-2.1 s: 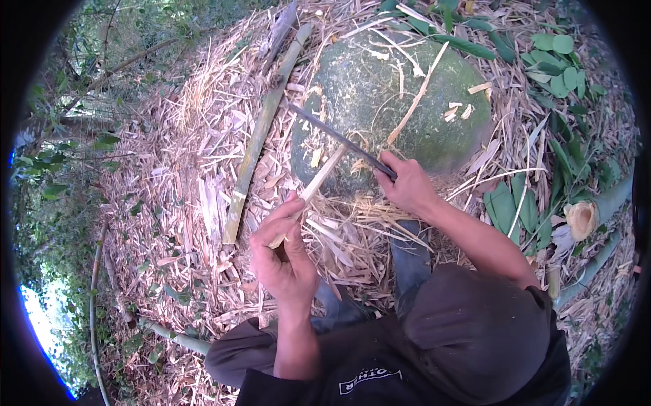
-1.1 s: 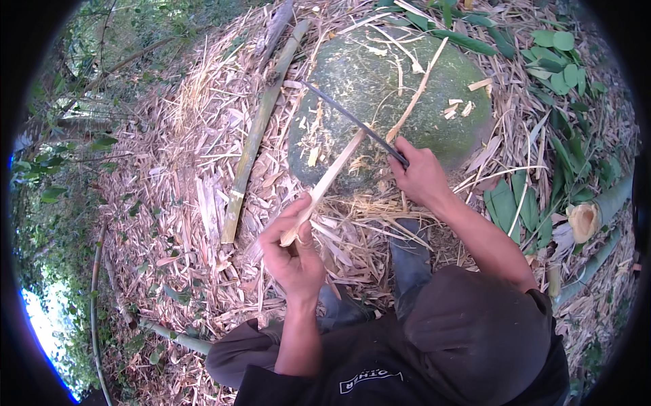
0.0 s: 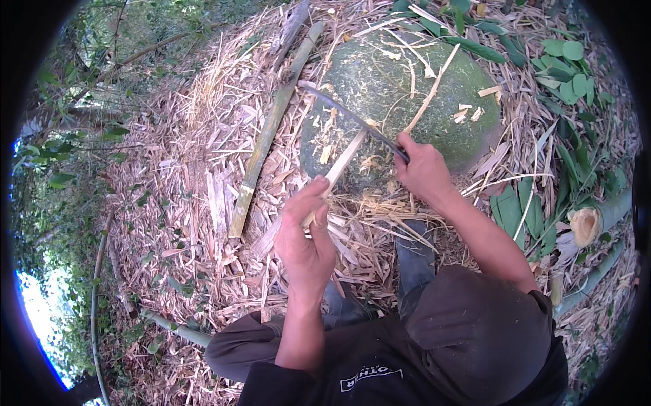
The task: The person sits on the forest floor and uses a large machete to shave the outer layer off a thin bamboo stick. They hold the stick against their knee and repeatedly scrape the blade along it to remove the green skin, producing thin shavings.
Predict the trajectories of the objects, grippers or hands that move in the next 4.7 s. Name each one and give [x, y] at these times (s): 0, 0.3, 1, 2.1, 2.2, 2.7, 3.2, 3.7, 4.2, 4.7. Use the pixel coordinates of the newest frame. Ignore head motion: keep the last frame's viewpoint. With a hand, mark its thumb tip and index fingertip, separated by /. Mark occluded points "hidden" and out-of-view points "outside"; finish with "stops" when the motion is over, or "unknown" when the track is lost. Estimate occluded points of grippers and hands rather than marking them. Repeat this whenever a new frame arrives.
machete with holes in blade: [361, 123] [358, 115] [361, 112] [362, 94] [362, 115] [368, 132] [317, 161] [368, 116] [358, 112] [381, 101]
thin bamboo stick: [334, 174] [318, 157] [330, 115] [319, 119] [318, 117] [309, 150] [327, 150] [318, 150] [302, 148] [323, 95]
left hand: [322, 203]/[317, 198] [301, 174]/[296, 169] [320, 114]/[316, 107] [304, 119]/[299, 111] [305, 116]/[300, 107] [280, 176]/[275, 170] [296, 188]/[293, 182] [282, 180]/[281, 179] [276, 171]/[275, 167] [339, 119]/[347, 109]
right hand: [397, 154]/[406, 151] [395, 157]/[403, 153] [388, 145]/[395, 144] [391, 144]/[396, 142] [393, 146]/[397, 143] [390, 164]/[395, 156] [378, 176]/[381, 166] [399, 144]/[401, 138] [401, 146]/[400, 134] [405, 137]/[405, 123]

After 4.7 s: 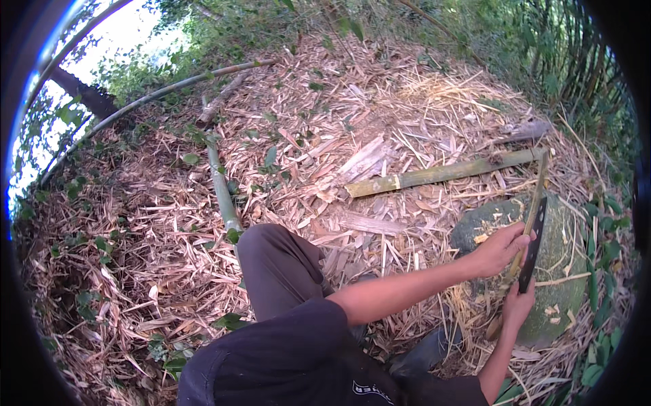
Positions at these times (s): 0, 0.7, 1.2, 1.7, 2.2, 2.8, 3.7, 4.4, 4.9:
machete with holes in blade: [533, 249] [535, 247] [533, 248] [486, 266] [454, 279] [467, 273] [458, 277] [495, 260] [503, 256]
thin bamboo stick: [532, 214] [473, 276] [482, 273] [479, 273] [485, 278] [489, 276] [485, 275] [481, 276] [471, 277]
left hand: [525, 236]/[530, 235] [462, 288]/[475, 285] [465, 290]/[474, 281] [459, 284]/[474, 284] [455, 293]/[470, 285] [458, 289]/[475, 280] [455, 285]/[474, 281] [456, 283]/[477, 278] [454, 281]/[474, 273]
right hand: [518, 283]/[527, 276] [522, 280]/[528, 275] [519, 282]/[525, 278] [493, 302]/[503, 295] [475, 315]/[485, 311] [483, 308]/[492, 305] [479, 315]/[487, 306] [500, 299]/[508, 295] [505, 301]/[514, 296]

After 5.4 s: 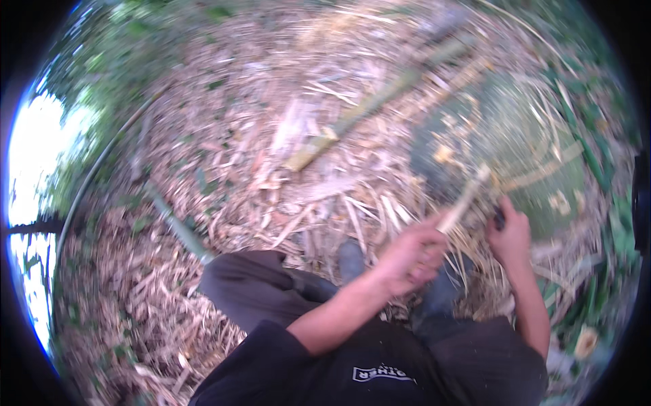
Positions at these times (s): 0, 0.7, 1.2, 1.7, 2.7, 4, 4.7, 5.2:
machete with holes in blade: [495, 193] [485, 187] [494, 191] [474, 182] [493, 163] [498, 215] [506, 225] [547, 178]
thin bamboo stick: [456, 211] [460, 209] [459, 211] [455, 210] [361, 136] [382, 184] [382, 193] [417, 112]
left hand: [442, 236]/[452, 215] [444, 238]/[455, 212] [447, 239]/[454, 209] [437, 240]/[449, 214] [342, 191]/[350, 187] [354, 195]/[349, 181] [354, 200]/[351, 194] [374, 177]/[377, 182]
right hand: [491, 222]/[495, 206] [505, 222]/[510, 217] [498, 225]/[506, 215] [495, 219]/[503, 213] [504, 205]/[510, 197] [533, 246]/[539, 210] [536, 247]/[548, 230] [562, 246]/[580, 236]

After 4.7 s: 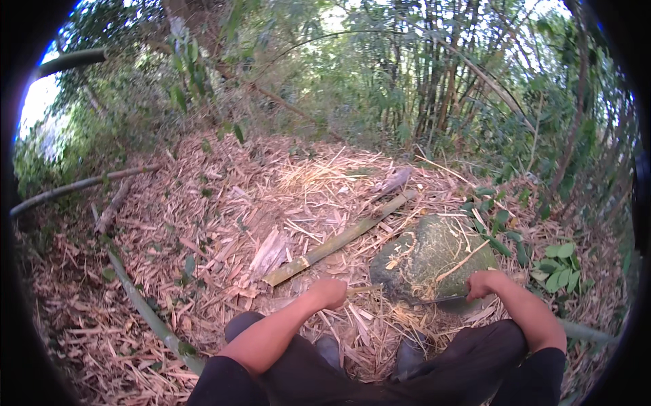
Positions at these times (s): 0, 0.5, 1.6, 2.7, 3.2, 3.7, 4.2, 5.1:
machete with holes in blade: [442, 300] [458, 255] [386, 264] [386, 273] [384, 268] [384, 278] [423, 257] [405, 278]
thin bamboo stick: [358, 290] [390, 231] [395, 225] [400, 234] [418, 230] [427, 241] [378, 304] [455, 246]
left hand: [340, 295]/[335, 293] [369, 264]/[367, 270] [377, 267]/[381, 273] [402, 292]/[394, 278] [412, 290]/[403, 274] [427, 293]/[411, 274] [361, 339]/[363, 338] [434, 298]/[431, 289]
right hand: [467, 303]/[474, 293] [478, 282]/[490, 274] [427, 272]/[436, 272] [432, 276]/[438, 274] [429, 275]/[436, 273] [432, 279]/[437, 275] [457, 280]/[456, 282] [454, 285]/[454, 284]

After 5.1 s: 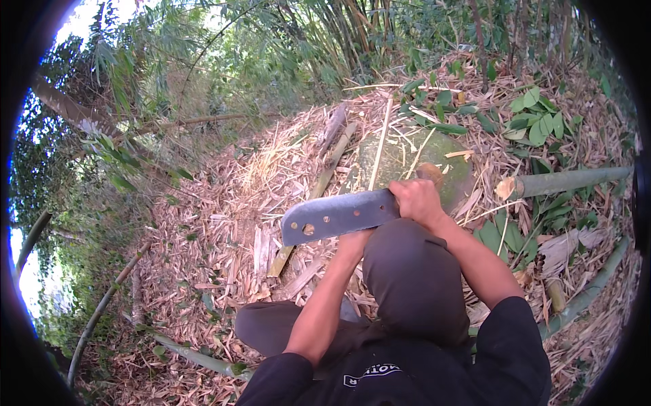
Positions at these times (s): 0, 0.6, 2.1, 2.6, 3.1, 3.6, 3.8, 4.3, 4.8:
machete with holes in blade: [345, 214] [359, 206] [389, 178] [381, 206] [379, 211] [391, 190] [389, 198] [378, 214] [386, 211]
thin bamboo stick: [377, 158] [360, 183] [370, 271] [387, 178] [380, 176] [338, 216] [358, 179] [381, 183] [377, 187]
left hand: [384, 218]/[380, 210] [357, 238]/[361, 240] [364, 303]/[365, 305] [384, 236]/[385, 239] [379, 226]/[379, 230] [345, 248]/[347, 252] [362, 219]/[366, 218] [387, 232]/[385, 224] [382, 235]/[382, 233]
right hand: [399, 196]/[400, 194] [409, 193]/[412, 191] [420, 200]/[431, 194] [418, 203]/[424, 194] [418, 197]/[420, 194] [426, 199]/[430, 188] [424, 196]/[426, 190] [415, 199]/[418, 196] [417, 205]/[418, 194]

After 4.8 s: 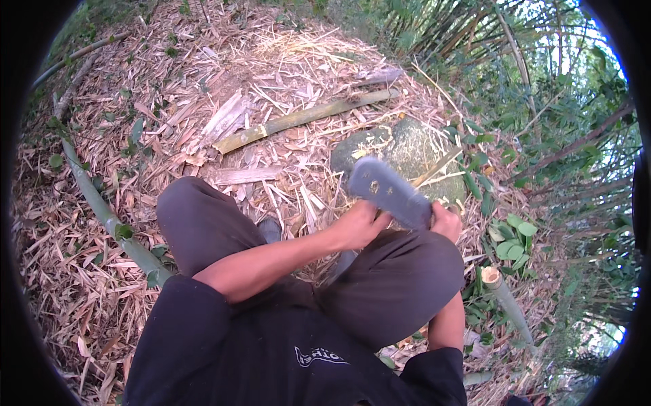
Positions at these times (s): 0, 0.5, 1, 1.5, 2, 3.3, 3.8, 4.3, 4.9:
machete with holes in blade: [394, 195] [394, 199] [484, 192] [436, 214] [427, 235] [459, 263] [429, 245] [419, 211] [375, 230]
thin bamboo stick: [422, 179] [421, 176] [405, 256] [319, 189] [309, 202] [379, 183] [458, 203] [458, 167] [420, 184]
left hand: [388, 219]/[385, 215] [392, 208]/[388, 206] [369, 268]/[358, 269] [316, 214]/[320, 226] [304, 225]/[313, 236] [354, 232]/[353, 241] [396, 254]/[400, 257] [406, 210]/[402, 229] [374, 243]/[375, 248]
right hand: [423, 217]/[431, 211] [427, 215]/[433, 213] [453, 228]/[452, 231] [419, 245]/[416, 251] [405, 257]/[403, 265] [427, 281]/[419, 288] [446, 286]/[452, 288] [443, 256]/[458, 266] [419, 251]/[439, 261]

